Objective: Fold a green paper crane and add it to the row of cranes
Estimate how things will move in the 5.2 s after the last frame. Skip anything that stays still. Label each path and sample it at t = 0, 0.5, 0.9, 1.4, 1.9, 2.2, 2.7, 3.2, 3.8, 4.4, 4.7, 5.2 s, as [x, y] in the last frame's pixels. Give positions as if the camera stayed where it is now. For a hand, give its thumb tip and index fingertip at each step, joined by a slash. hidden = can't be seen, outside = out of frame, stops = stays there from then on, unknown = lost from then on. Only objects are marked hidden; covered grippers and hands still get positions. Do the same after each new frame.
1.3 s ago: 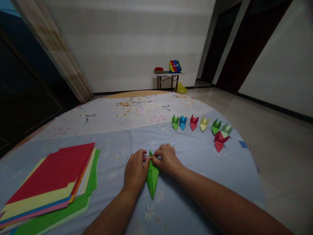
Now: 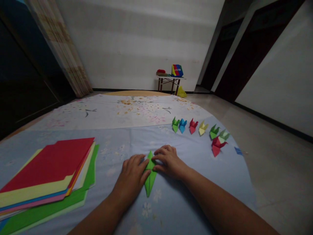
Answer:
left hand: [149, 171]/[151, 162] [148, 174]/[152, 165] [148, 174]/[152, 165] [149, 174]/[154, 163] [150, 174]/[154, 168] [150, 174]/[154, 166] [150, 175]/[155, 167] [145, 172]/[150, 159] [147, 176]/[150, 162] [147, 179]/[151, 162] [149, 186]/[151, 162] [146, 182]/[152, 162]
right hand: [153, 170]/[152, 160] [153, 167]/[150, 160] [153, 167]/[150, 161] [153, 167]/[150, 160] [152, 163]/[146, 157] [151, 159]/[146, 155] [152, 151]/[148, 149] [152, 162]/[149, 153] [150, 175]/[145, 169] [149, 177]/[142, 173] [150, 180]/[143, 176] [151, 180]/[143, 175]

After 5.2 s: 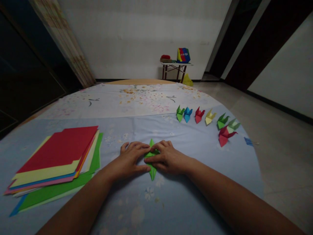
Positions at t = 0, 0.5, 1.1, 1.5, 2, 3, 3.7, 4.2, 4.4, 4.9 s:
left hand: [148, 169]/[154, 150] [150, 168]/[153, 150] [146, 165]/[154, 152] [147, 164]/[153, 151] [149, 170]/[153, 152] [151, 179]/[152, 150] [149, 168]/[152, 148] stops
right hand: [153, 167]/[145, 162] [153, 167]/[145, 162] [155, 166]/[149, 161] [155, 168]/[150, 164] [154, 170]/[153, 167] [152, 171]/[153, 167] [153, 164]/[150, 153] [151, 167]/[146, 162] stops

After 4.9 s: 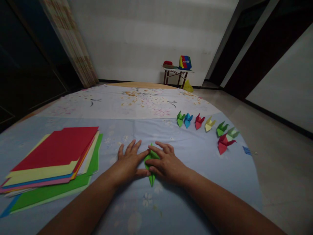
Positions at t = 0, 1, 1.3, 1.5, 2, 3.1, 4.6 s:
green folded origami paper: [151, 162] [151, 163] [151, 163] [151, 162] [155, 153] [156, 150] [154, 148]
left hand: [147, 173]/[150, 151] [145, 172]/[150, 150] [147, 170]/[150, 146] [148, 167]/[151, 142] [152, 149]/[144, 135] [148, 151]/[152, 151] [153, 148]/[149, 137]
right hand: [151, 169]/[147, 164] [159, 153]/[158, 150] [155, 157]/[157, 154] [156, 157]/[156, 153] [159, 148]/[161, 148] [164, 149]/[162, 146] [164, 151]/[161, 149]

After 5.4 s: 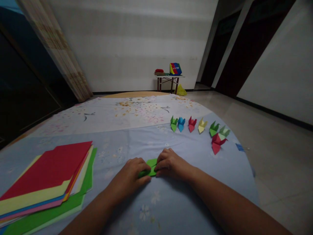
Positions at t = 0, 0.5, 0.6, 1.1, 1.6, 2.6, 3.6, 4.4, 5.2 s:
left hand: [150, 179]/[152, 175] [150, 173]/[151, 176] [150, 173]/[150, 175] [150, 175]/[153, 179] [152, 176]/[152, 182] [152, 173]/[155, 167] [148, 174]/[152, 165] [144, 180]/[152, 167] [146, 185]/[150, 170]
right hand: [155, 178]/[154, 172] [154, 170]/[155, 169] [154, 169]/[155, 168] [154, 171]/[156, 166] [157, 169]/[158, 164] [162, 167]/[152, 165] [155, 171]/[154, 169] [153, 166]/[156, 165] [154, 167]/[156, 148]

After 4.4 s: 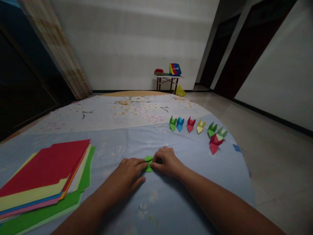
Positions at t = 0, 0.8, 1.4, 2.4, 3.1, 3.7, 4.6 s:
green folded origami paper: [149, 164] [148, 163] [150, 161] [150, 153] [149, 154] [152, 166] [151, 165]
left hand: [143, 179]/[150, 166] [145, 184]/[149, 169] [143, 179]/[149, 166] [145, 162]/[147, 155] [147, 156]/[149, 157] [146, 167]/[149, 155] [149, 166]/[150, 166]
right hand: [152, 165]/[155, 164] [152, 166]/[155, 147] [156, 162]/[157, 147] [159, 150]/[158, 146] [154, 153]/[151, 151] [155, 159]/[150, 156] [156, 163]/[153, 161]

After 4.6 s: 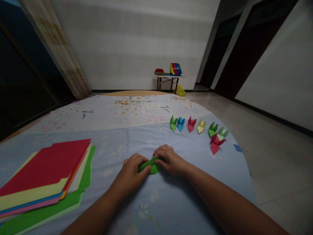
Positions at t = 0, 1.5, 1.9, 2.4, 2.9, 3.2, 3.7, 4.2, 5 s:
green folded origami paper: [152, 165] [147, 161] [148, 157] stops
left hand: [149, 166]/[151, 166] [143, 160]/[146, 152] [148, 167]/[151, 159] [147, 163]/[151, 161] [147, 168]/[151, 162] [146, 168]/[149, 164] [148, 167]/[150, 163] [147, 163]/[147, 166] [147, 162]/[145, 165]
right hand: [157, 162]/[154, 161] [152, 170]/[151, 164] [152, 158]/[151, 158] [152, 160]/[151, 159] [153, 167]/[151, 164] [152, 165]/[152, 163] [152, 162]/[154, 162] [153, 160]/[155, 162] [153, 160]/[155, 161]

